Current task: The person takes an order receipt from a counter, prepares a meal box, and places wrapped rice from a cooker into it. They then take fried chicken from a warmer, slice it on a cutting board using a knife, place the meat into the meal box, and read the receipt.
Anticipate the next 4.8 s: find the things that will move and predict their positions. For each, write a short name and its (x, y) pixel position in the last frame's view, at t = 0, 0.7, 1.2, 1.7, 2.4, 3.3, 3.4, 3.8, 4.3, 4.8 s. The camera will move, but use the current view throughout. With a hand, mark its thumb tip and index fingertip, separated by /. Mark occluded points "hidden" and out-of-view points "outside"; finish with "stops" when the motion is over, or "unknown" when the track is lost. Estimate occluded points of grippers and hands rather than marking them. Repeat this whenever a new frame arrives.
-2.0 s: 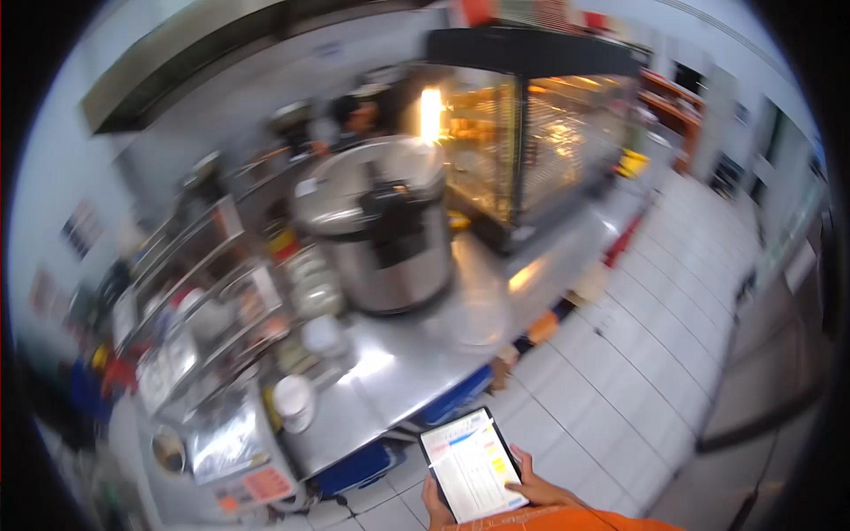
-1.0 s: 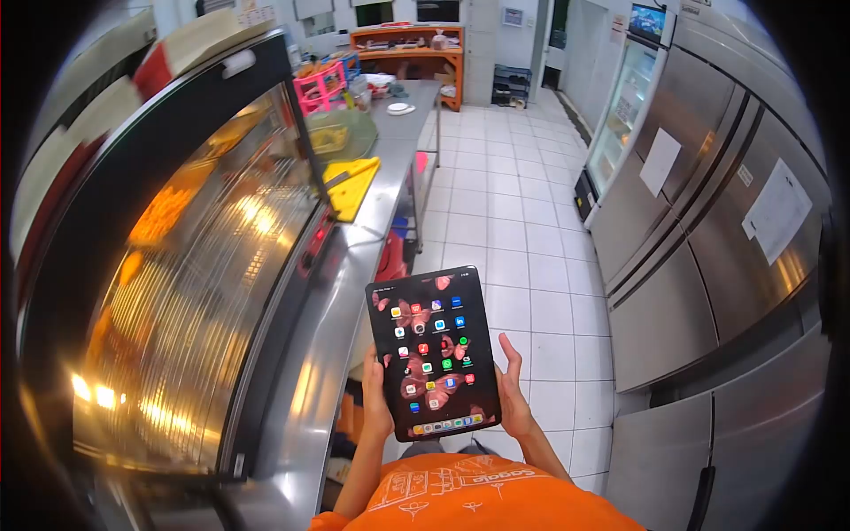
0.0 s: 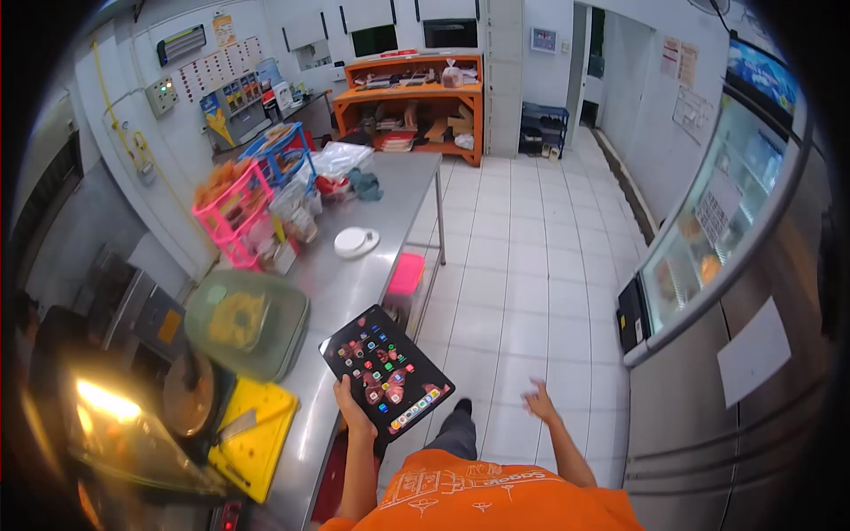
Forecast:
black tablet: (386, 373) (402, 215) (385, 215) hidden hidden hidden hidden hidden hidden hidden
left hand: (344, 377)/(354, 372) (384, 212)/(385, 221) (372, 212)/(372, 225) (372, 146)/(370, 152) (399, 146)/(398, 150) (369, 93)/(364, 93) stops
right hand: (524, 397)/(531, 379) (567, 323)/(575, 324) (509, 164)/(513, 161) (512, 172)/(517, 173) (416, 93)/(415, 91) (414, 78)/(415, 74) stops

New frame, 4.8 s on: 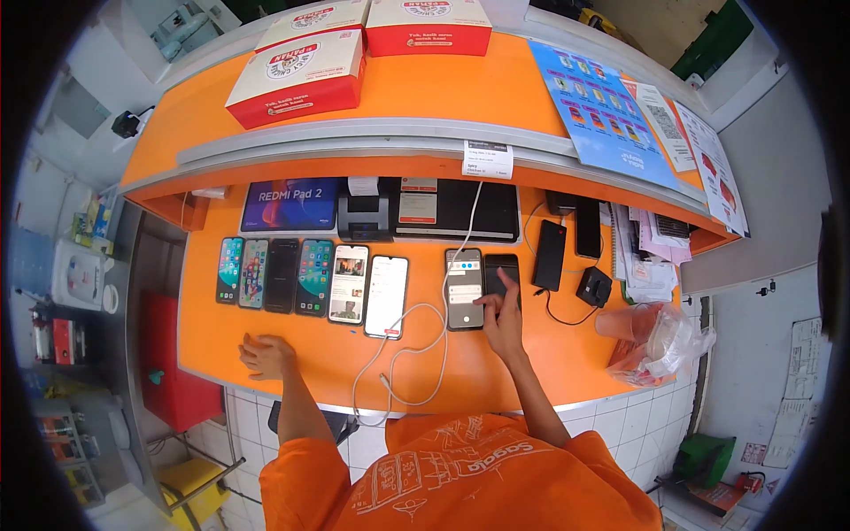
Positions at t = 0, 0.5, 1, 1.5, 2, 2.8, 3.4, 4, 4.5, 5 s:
long order receipt with pink stripe: (363, 186) (363, 186) (363, 186) (359, 186) (364, 185) (418, 279) (376, 388) (411, 436) (394, 445) (409, 451)
left hand: (257, 338)/(243, 338) (257, 337)/(243, 337) (257, 337)/(243, 337) (257, 337)/(242, 338) (257, 337)/(243, 338) (256, 338)/(241, 339) (365, 398)/(362, 382) (376, 487)/(351, 483) (376, 493)/(343, 484) (382, 496)/(348, 485)
right hand: (493, 302)/(502, 275) (499, 271)/(512, 241) (474, 230)/(478, 201) (359, 183)/(361, 161) (361, 149)/(365, 129) (427, 284)/(413, 280) (367, 411)/(358, 370) (432, 429)/(487, 330) (403, 455)/(481, 331) (438, 463)/(552, 338)

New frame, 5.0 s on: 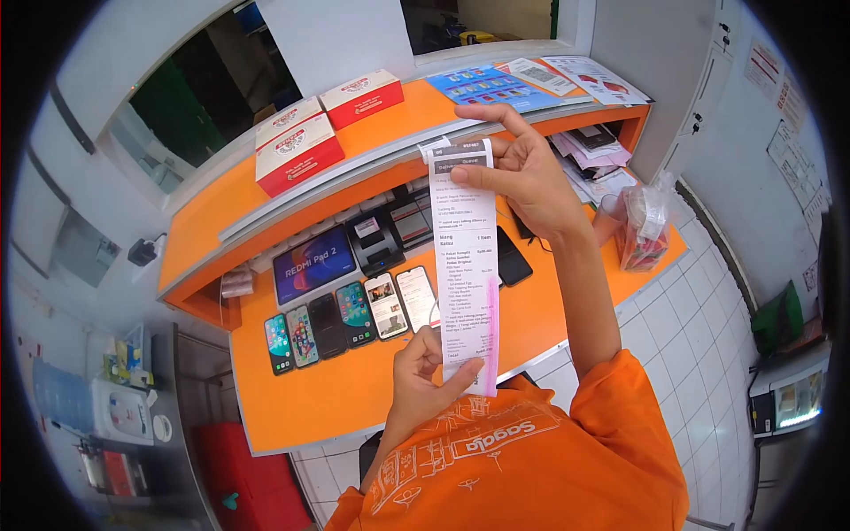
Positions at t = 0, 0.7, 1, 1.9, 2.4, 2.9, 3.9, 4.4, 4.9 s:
long order receipt with pink stripe: (466, 268) (452, 255) (451, 249) (443, 244) (477, 259) (585, 380) (499, 343) (504, 329) (505, 326)
left hand: (478, 362)/(445, 362) (469, 354)/(439, 353) (468, 350)/(442, 349) (465, 344)/(452, 332) (486, 358)/(475, 340) (541, 452)/(539, 425) (454, 385)/(458, 364) (368, 232)/(362, 215) (368, 231)/(359, 231)
right hand: (457, 178)/(459, 115) (447, 166)/(454, 111) (450, 148)/(457, 106) (446, 140)/(450, 104) (483, 151)/(490, 119) (623, 280)/(637, 251) (518, 310)/(522, 300) stops

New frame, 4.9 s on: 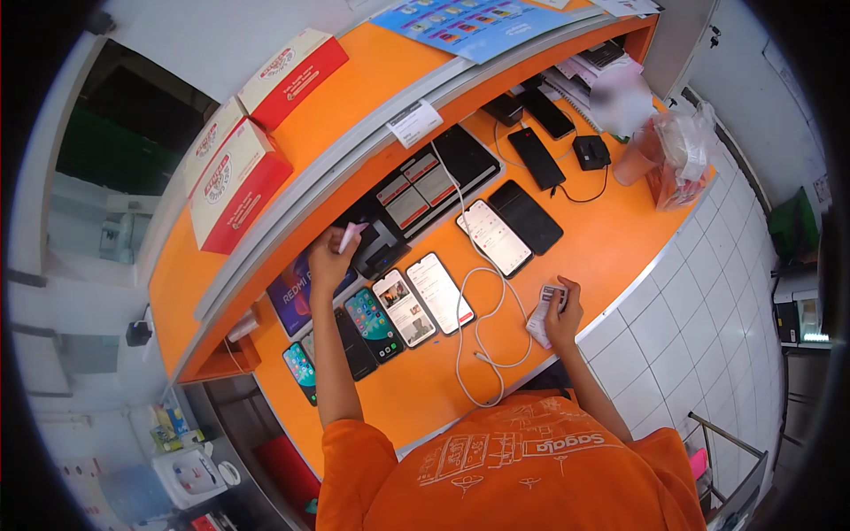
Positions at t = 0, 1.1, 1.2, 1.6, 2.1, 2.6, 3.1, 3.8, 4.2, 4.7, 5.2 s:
long order receipt with pink stripe: (546, 315) (626, 270) (626, 269) (626, 263) (625, 262) (624, 261) (640, 241) (769, 311) (809, 370) hidden hidden
small curled receipt with pink stripe: (351, 236) (435, 222) (420, 222) (374, 172) (371, 161) (390, 140) (385, 149) (385, 149) hidden hidden hidden
left hand: (356, 239)/(346, 241) (441, 226)/(435, 233) (423, 226)/(417, 233) (356, 170)/(350, 167) (351, 162)/(355, 150) (398, 165)/(374, 137) (397, 168)/(371, 139) (754, 344)/(765, 271) (791, 391)/(808, 345) unknown
right hand: (559, 291)/(560, 279) (626, 256)/(623, 242) (626, 255)/(623, 240) (623, 247)/(622, 229) (621, 245)/(621, 227) (622, 245)/(620, 229) (648, 221)/(642, 204) (786, 293)/(787, 270) unknown

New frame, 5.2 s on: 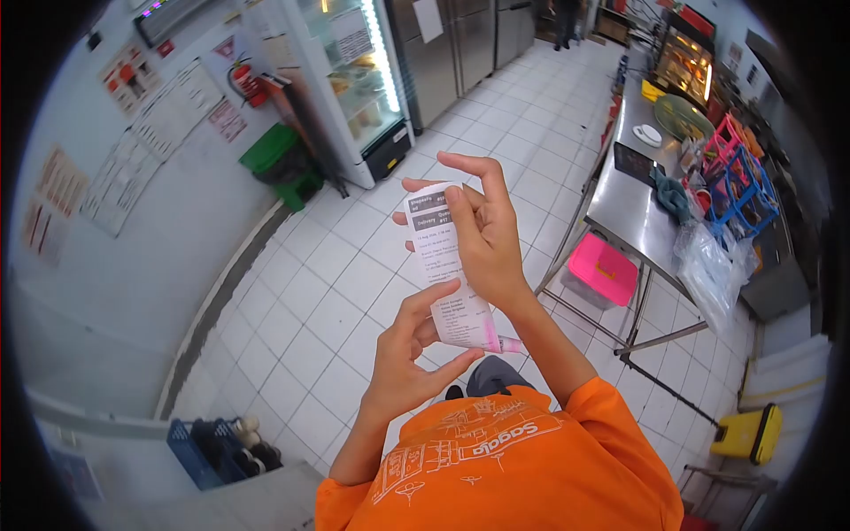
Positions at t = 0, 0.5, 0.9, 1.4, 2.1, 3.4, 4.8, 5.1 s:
long order receipt with pink stripe: (452, 272) (501, 82) (516, 45) (545, 21) (576, 34) (616, 1) (651, 16) (650, 16)
left hand: (479, 359)/(453, 283) (513, 129)/(497, 82) (522, 72)/(513, 43) (541, 35)/(544, 19) (576, 38)/(575, 28) outside/(616, 1) (644, 11)/(656, 20) (644, 11)/(655, 20)
right hand: (456, 188)/(441, 160) (505, 44)/(501, 33) (521, 23)/(519, 16) (557, 12)/(561, 9) (607, 56)/(610, 58) outside (706, 16)/(709, 14) (707, 16)/(710, 13)

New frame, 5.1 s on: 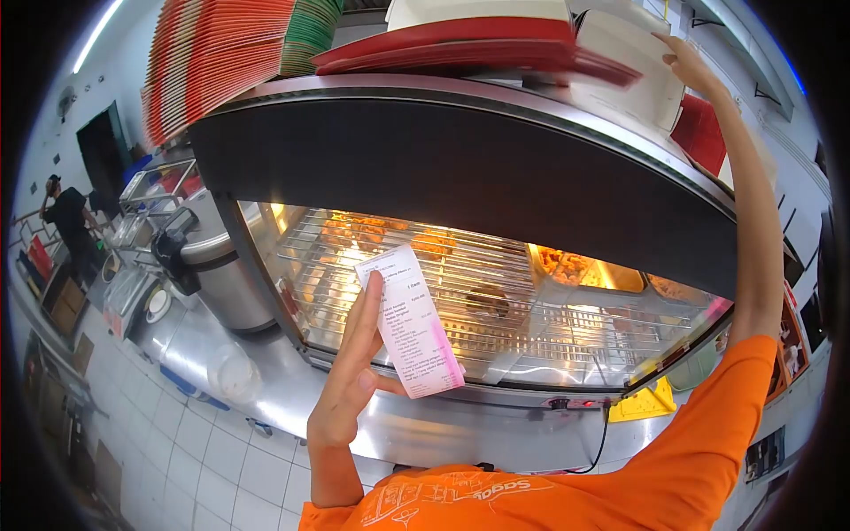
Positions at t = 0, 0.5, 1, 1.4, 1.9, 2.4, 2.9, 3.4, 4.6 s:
long order receipt with pink stripe: (410, 323) (464, 360) (383, 344) (337, 113) (680, 169) (706, 220) (726, 275) (231, 524) (119, 250)
orange and navy Katsu meal box: (627, 73) (630, 70) (653, 72) (675, 105) (752, 164) (762, 176) hidden (496, 475) (239, 377)
stack of orange and navy Katsu meal boxes: (627, 73) (625, 63) (631, 61) (645, 92) (647, 102) (647, 102) (647, 102) (647, 102) hidden
left hand: (369, 376)/(369, 276) (431, 412)/(404, 304) (361, 383)/(322, 312) (381, 68)/(379, 26) (702, 176)/(703, 149) (706, 146)/(700, 131) (734, 289)/(739, 236) outside/(197, 476) (159, 292)/(124, 251)
right hand: (670, 54)/(654, 29) (676, 45)/(657, 19) (677, 60)/(658, 33) (686, 75)/(679, 37) (737, 159)/(707, 153) (753, 173)/(732, 128) unknown

